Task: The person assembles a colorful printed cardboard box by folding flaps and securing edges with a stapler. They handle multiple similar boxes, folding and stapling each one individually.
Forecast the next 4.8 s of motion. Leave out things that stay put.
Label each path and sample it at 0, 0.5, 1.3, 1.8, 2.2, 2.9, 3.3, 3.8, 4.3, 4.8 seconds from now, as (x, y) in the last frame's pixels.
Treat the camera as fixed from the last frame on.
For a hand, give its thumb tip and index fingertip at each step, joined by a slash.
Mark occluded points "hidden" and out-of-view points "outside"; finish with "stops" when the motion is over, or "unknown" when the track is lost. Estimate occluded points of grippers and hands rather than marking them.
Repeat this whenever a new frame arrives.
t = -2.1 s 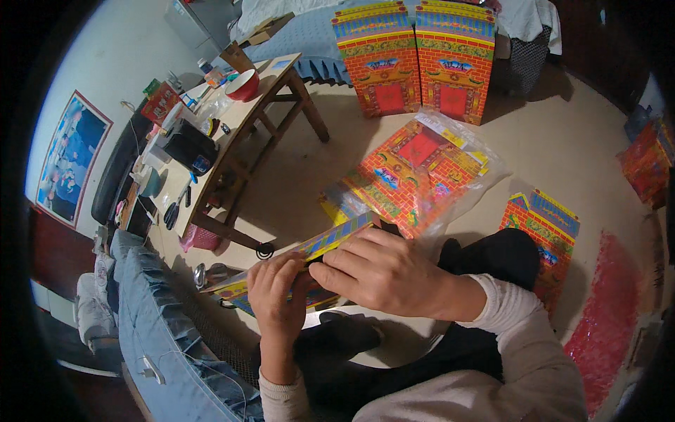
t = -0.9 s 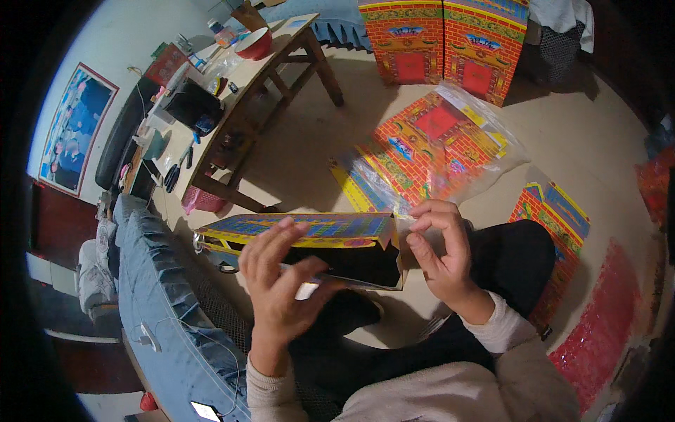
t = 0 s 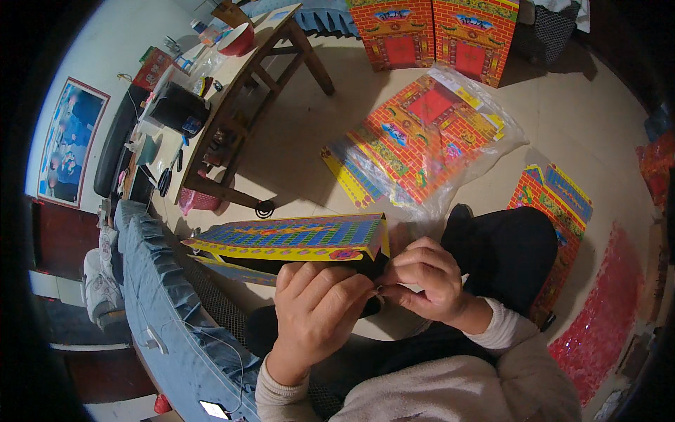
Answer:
colorful house-shaped cardboard box: (301, 248) (301, 243) (304, 241) (315, 234) (317, 228) (318, 227) (316, 226) (316, 223) (319, 221) (323, 219)
left hand: (367, 291)/(363, 283) (361, 289)/(358, 282) (352, 268)/(350, 263) (348, 265)/(344, 257) (352, 261)/(346, 249) (350, 261)/(346, 254) (350, 252)/(347, 243) (349, 247)/(347, 241) (344, 237)/(341, 239) (346, 237)/(340, 231)
right hand: (378, 291)/(384, 277) (381, 238)/(366, 212) (367, 230)/(355, 218) (384, 235)/(384, 213) (373, 267)/(375, 234) (377, 254)/(378, 220) (376, 240)/(375, 206) (366, 230)/(367, 212) (366, 228)/(366, 215) (374, 237)/(380, 205)

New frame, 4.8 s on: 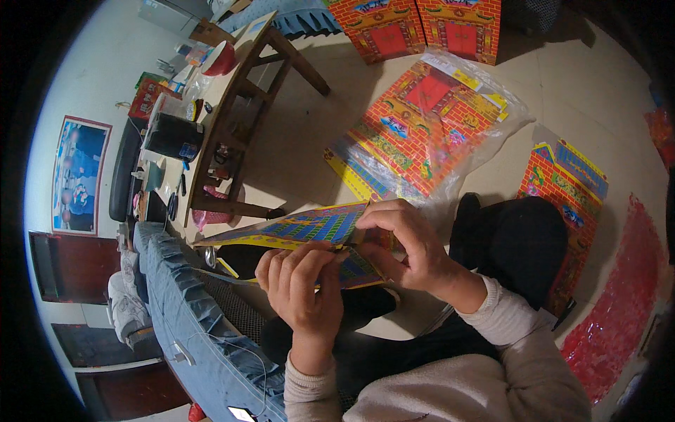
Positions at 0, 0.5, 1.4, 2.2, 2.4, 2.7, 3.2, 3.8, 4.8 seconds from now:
colorful house-shaped cardboard box: (308, 239) (309, 239) (316, 231) (315, 229) (315, 227) (317, 228) (323, 232) (343, 234) (371, 233)
left hand: (335, 253)/(323, 252) (331, 258)/(328, 251) (328, 256)/(333, 239) (323, 251)/(328, 237) (324, 252)/(332, 239) (330, 255)/(332, 239) (347, 254)/(340, 241) (340, 256)/(338, 245) (337, 260)/(348, 247)
right hand: (363, 249)/(363, 219) (355, 265)/(350, 232) (353, 251)/(357, 233) (350, 249)/(361, 238) (354, 247)/(363, 238) (354, 243)/(357, 232) (359, 249)/(362, 240) (370, 256)/(377, 242) (371, 268)/(372, 249)

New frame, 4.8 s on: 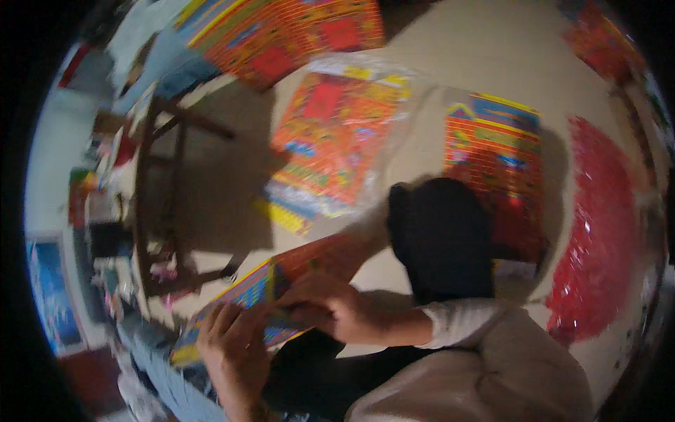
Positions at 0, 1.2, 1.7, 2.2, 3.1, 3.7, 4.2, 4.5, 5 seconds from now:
colorful house-shaped cardboard box: (280, 287) (283, 288) (279, 291) (285, 288) (277, 292) (247, 311) (234, 319) (232, 323) (228, 326)
left hand: (260, 323)/(262, 309) (248, 331)/(254, 312) (254, 333)/(260, 313) (243, 328)/(242, 322) (253, 333)/(259, 312) (259, 318)/(263, 302) (263, 318)/(263, 305) (265, 319)/(266, 298) (271, 319)/(271, 297)
right hand: (297, 316)/(286, 302) (447, 208)/(448, 199) (459, 208)/(461, 210) (454, 213)/(456, 214) (458, 189)/(454, 188) (321, 311)/(319, 303) (318, 322)/(316, 313) (315, 321)/(311, 313) (314, 320)/(301, 314)

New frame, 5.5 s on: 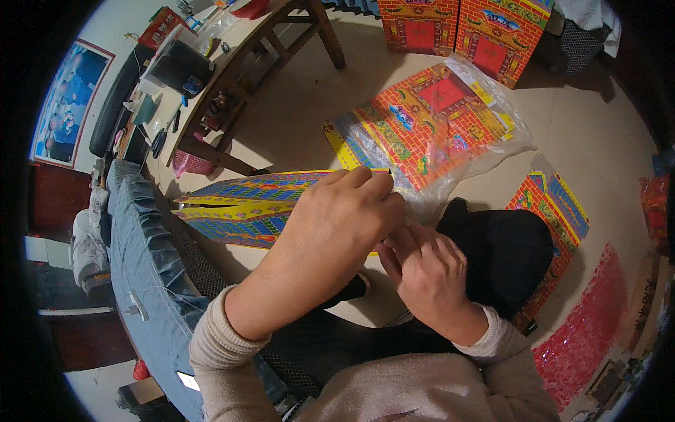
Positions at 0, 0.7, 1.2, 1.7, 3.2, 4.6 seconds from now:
colorful house-shaped cardboard box: (298, 209) (310, 209) (344, 209) (373, 214) (388, 214) (373, 211)
left hand: (374, 227)/(391, 204) (371, 230)/(388, 216) (358, 230)/(379, 215) (346, 221)/(359, 205) (343, 222)/(358, 210) (322, 223)/(336, 212)
right hand: (385, 249)/(394, 242) (397, 241)/(402, 216) (400, 230)/(408, 194) (481, 211)/(485, 198) (510, 210)/(511, 208) (484, 256)/(483, 259)

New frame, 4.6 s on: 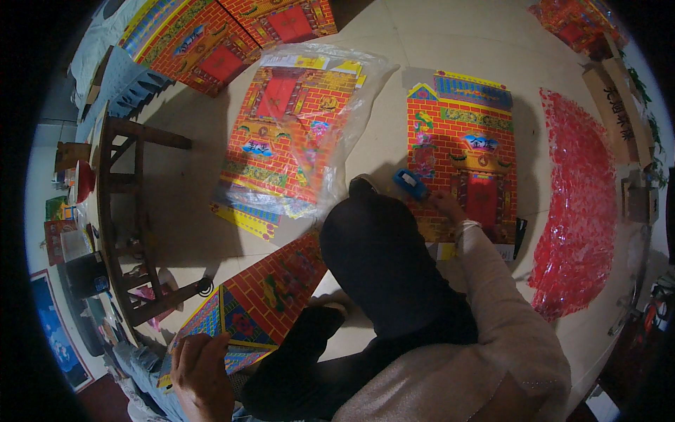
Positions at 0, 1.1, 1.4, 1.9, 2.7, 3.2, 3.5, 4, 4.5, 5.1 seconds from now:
colorful house-shaped cardboard box: (245, 311) (229, 332) (219, 335) (224, 330) (232, 326) (244, 308) (246, 306) (242, 312) (248, 304) (233, 328)
left hand: (218, 353)/(216, 342) (228, 357)/(228, 335) (231, 352)/(230, 336) (234, 353)/(232, 335) (227, 355)/(228, 336) (217, 346)/(216, 335) (220, 351)/(219, 338) (211, 353)/(209, 341) (211, 348)/(210, 339) (229, 353)/(227, 338)
right hand: (427, 198)/(429, 200) (271, 170)/(278, 173) (219, 280)/(234, 279) (224, 291)/(246, 287) (266, 277)/(285, 268) (427, 185)/(426, 180) (416, 194)/(415, 185) (423, 198)/(423, 198) (427, 198)/(431, 199) (287, 162)/(288, 170)

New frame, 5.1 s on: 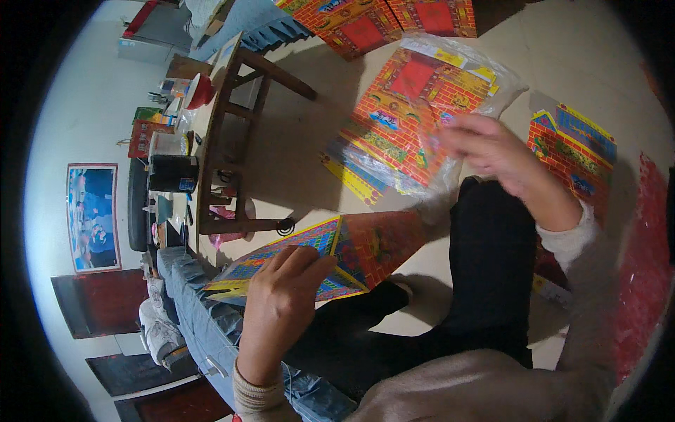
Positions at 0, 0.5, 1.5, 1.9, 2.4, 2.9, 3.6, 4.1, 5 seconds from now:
colorful house-shaped cardboard box: (335, 256) (324, 267) (330, 260) (349, 252) (351, 246) (346, 245) (345, 251) (313, 258) (290, 269)
left hand: (316, 279)/(325, 263) (321, 280)/(331, 264) (314, 280)/(328, 260) (308, 277)/(315, 265) (301, 271)/(303, 263) (293, 272)/(296, 262) (308, 272)/(314, 257) (321, 261)/(325, 248) (325, 263)/(330, 247)
right hand: (444, 131)/(438, 139) (319, 236)/(331, 241) (357, 259)/(371, 257) (507, 172)/(509, 167) (517, 213)/(518, 209) (525, 216)/(522, 219) (524, 200)/(525, 202) (386, 278)/(386, 267) (364, 271)/(356, 259)

